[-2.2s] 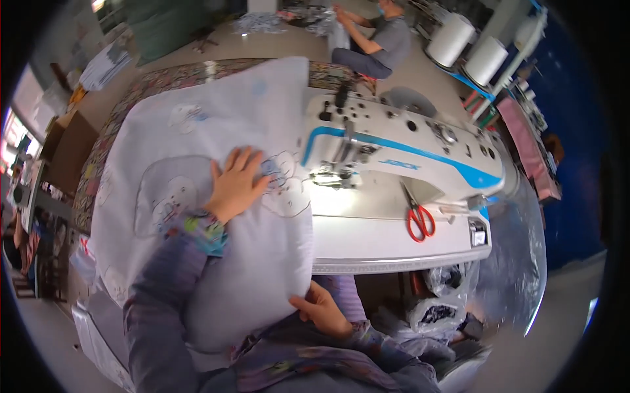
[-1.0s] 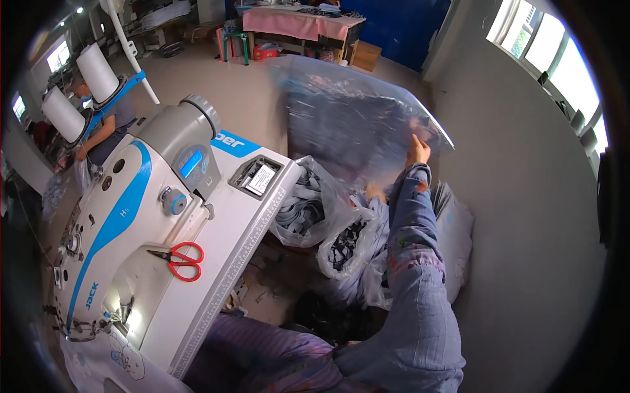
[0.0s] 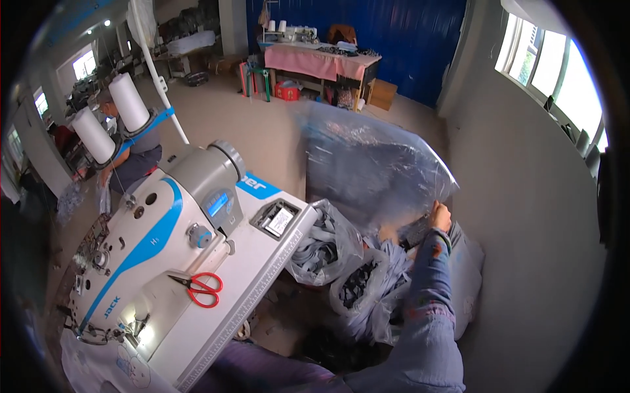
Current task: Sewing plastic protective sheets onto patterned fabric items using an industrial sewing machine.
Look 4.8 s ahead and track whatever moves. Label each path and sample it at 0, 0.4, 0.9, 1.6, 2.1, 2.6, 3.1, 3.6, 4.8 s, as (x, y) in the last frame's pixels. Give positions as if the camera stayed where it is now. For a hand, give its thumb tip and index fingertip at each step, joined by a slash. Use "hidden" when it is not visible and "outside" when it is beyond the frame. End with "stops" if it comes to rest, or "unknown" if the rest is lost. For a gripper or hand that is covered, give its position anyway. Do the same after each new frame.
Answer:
lavender puppy-print fabric cover: (108, 367) (108, 367) (108, 367) (108, 367) (108, 367) (108, 367) (108, 367) outside outside
clear plastic sheet: (379, 167) (387, 162) (404, 209) (335, 321) hidden hidden outside outside outside
left hand: outside outside (273, 374)/(254, 342) outside unknown
right hand: (437, 199)/(435, 207) (470, 161)/(459, 157) (346, 290)/(328, 286) (502, 223)/(499, 200) unknown

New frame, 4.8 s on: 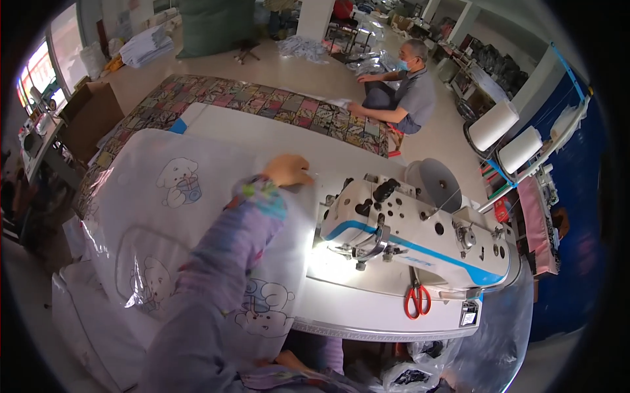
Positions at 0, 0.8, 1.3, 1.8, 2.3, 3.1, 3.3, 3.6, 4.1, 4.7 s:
lavender puppy-print fabric cover: (177, 251) (198, 283) (193, 286) (191, 277) (195, 272) (190, 275) (191, 277) (198, 283) (204, 282) (213, 274)
clear plastic sheet: (175, 251) (193, 286) (188, 290) (186, 281) (189, 276) (188, 279) (187, 282) (194, 289) (200, 287) (208, 278)
left hand: (309, 182)/(300, 172) (335, 263)/(327, 259) (321, 246)/(315, 244) (319, 242)/(314, 239) (320, 233)/(318, 229) (312, 260)/(317, 245) (299, 294)/(310, 275) (293, 309)/(303, 289) (301, 317)/(308, 292) (308, 293)/(315, 279)
right hand: (272, 362)/(270, 355) (329, 281)/(325, 281) (317, 271)/(327, 252) (315, 268)/(328, 249) (325, 268)/(336, 264) (296, 343)/(299, 341) (267, 355)/(257, 344) (262, 361)/(253, 354) (281, 360)/(275, 348) (299, 328)/(310, 305)

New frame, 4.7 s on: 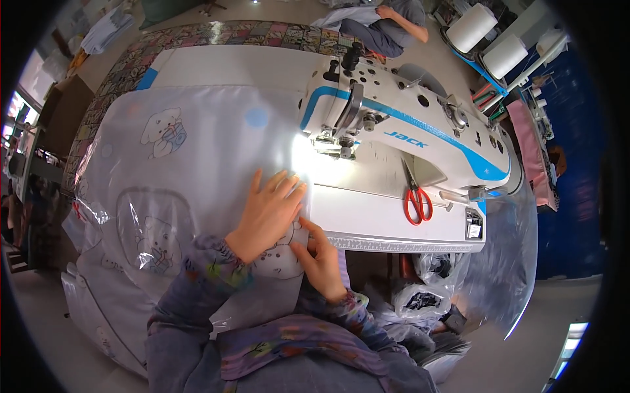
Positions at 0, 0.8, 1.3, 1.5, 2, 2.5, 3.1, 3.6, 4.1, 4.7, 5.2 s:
lavender puppy-print fabric cover: (197, 201) (184, 185) (174, 173) (171, 169) (175, 168) (228, 186) (241, 186) (219, 184) (186, 171) (182, 198) (198, 190)
clear plastic sheet: (192, 206) (181, 189) (174, 173) (171, 169) (175, 168) (178, 170) (229, 180) (206, 188) (202, 159) (181, 193) (198, 190)
red-handled scissors: (415, 197) (412, 201) (259, 169) (238, 135) (235, 136) (358, 206) (402, 190) stops
gray fabric strap: hidden hidden hidden hidden hidden hidden (440, 264) (448, 261) (395, 244) (248, 192) (261, 189)
left hand: (297, 204)/(302, 187) (295, 87)/(287, 86) (246, 149)/(244, 144) (245, 147)/(241, 143) (245, 148)/(242, 141) (228, 138)/(226, 130) (292, 240)/(296, 234) (291, 236)/(293, 211) (301, 193)/(306, 190) (294, 195)/(294, 191) (300, 227)/(307, 211)
right hand: (294, 247)/(302, 220) (416, 209)/(424, 188) (275, 164)/(249, 169) (243, 120)/(230, 141) (234, 124)/(226, 138) (355, 213)/(360, 193) (435, 261)/(430, 265) (458, 263)/(453, 263) (265, 209)/(258, 193) (311, 191)/(317, 195) (312, 184)/(315, 188)

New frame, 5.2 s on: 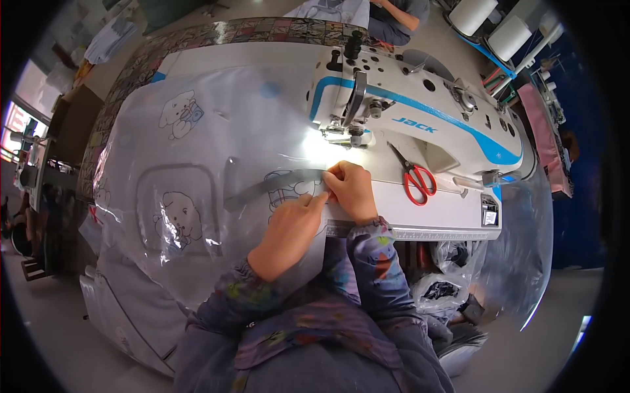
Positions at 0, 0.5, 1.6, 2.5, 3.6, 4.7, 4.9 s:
lavender puppy-print fabric cover: (212, 187) (219, 185) (216, 172) (223, 189) (232, 166) (227, 193) (228, 184)
clear plastic sheet: (212, 187) (216, 190) (212, 182) (218, 204) (222, 184) (219, 222) (220, 213)
gray fabric strap: (274, 183) (284, 181) (267, 95) stops
left hand: (315, 218)/(321, 202) (309, 209)/(320, 189) (325, 189)/(326, 164) (291, 287)/(297, 265) (304, 238)/(310, 211) (271, 320)/(269, 319) (287, 328)/(286, 325)
right hand: (325, 175)/(327, 179) (325, 244)/(328, 226) (299, 251)/(302, 220) (294, 310)/(296, 269) (294, 269)/(295, 234) (308, 279)/(302, 268) (292, 283)/(280, 273)

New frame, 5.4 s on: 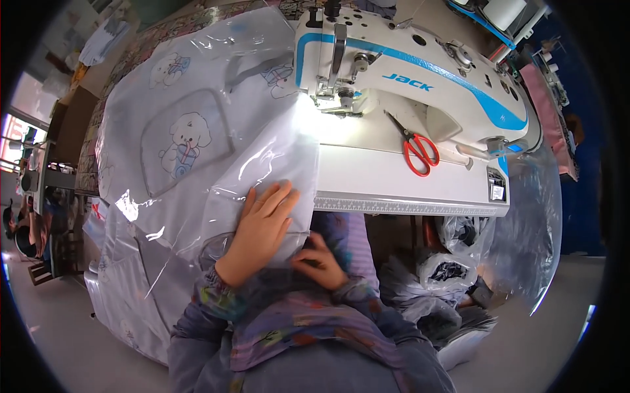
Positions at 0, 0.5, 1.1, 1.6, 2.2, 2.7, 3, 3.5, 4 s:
lavender puppy-print fabric cover: (217, 152) (221, 154) (221, 135) (218, 132) (219, 129) (216, 135) (209, 151) (211, 150) (222, 157)
clear plastic sheet: (212, 172) (216, 167) (212, 147) (209, 140) (210, 132) (207, 133) (200, 150) (196, 149) (169, 105)
left hand: (287, 222)/(295, 195) (304, 230)/(307, 199) (309, 196)/(311, 168) (307, 175)/(312, 152) (307, 143)/(312, 127) (307, 152)/(310, 129) (303, 151)/(304, 125) (301, 176)/(305, 150) (215, 93)/(225, 77)
right hand: (295, 263)/(289, 258) (292, 281)/(285, 252) (288, 260)/(287, 223) (278, 254)/(282, 211) (284, 225)/(288, 187) (314, 215)/(318, 186) (283, 240)/(276, 221) (322, 271)/(302, 258) (293, 249)/(280, 247)

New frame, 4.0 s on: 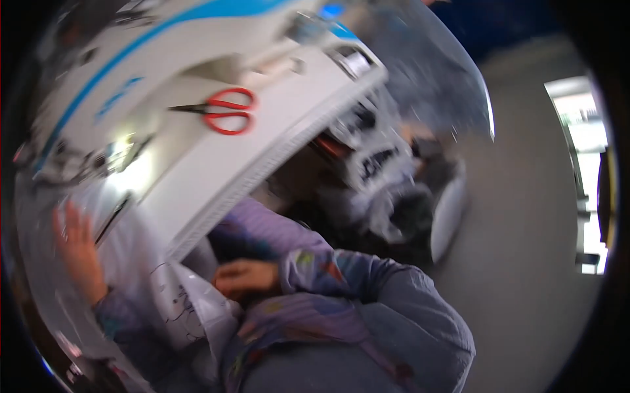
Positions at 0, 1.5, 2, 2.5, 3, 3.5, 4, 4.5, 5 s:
lavender puppy-print fabric cover: (123, 255) (153, 275) (116, 244) (116, 244) (114, 260) (95, 269) (75, 274) (98, 261) (98, 261)
clear plastic sheet: (64, 255) (82, 224) (78, 252) (78, 252) (72, 278) (73, 277) (58, 274) (79, 268) (80, 269)
thin pale lavender ribbon: hidden (374, 213) (268, 178) (234, 208) (266, 160) (245, 159) (137, 200) (142, 201) (139, 197)
left hand: (69, 230)/(65, 208) (145, 244)/(152, 220) (250, 165)/(251, 182) (228, 188)/(226, 174) (90, 229)/(77, 218) (138, 266)/(138, 244) (104, 230)/(98, 213) (145, 226)/(138, 213) (139, 224)/(140, 202)
right hand: (221, 285)/(213, 289) (378, 206)/(374, 210) (288, 161)/(285, 170) (249, 168)/(243, 163) (307, 131)/(310, 138) (243, 129)/(244, 133) (132, 231)/(136, 226) (148, 191)/(156, 192) (170, 217)/(165, 190)

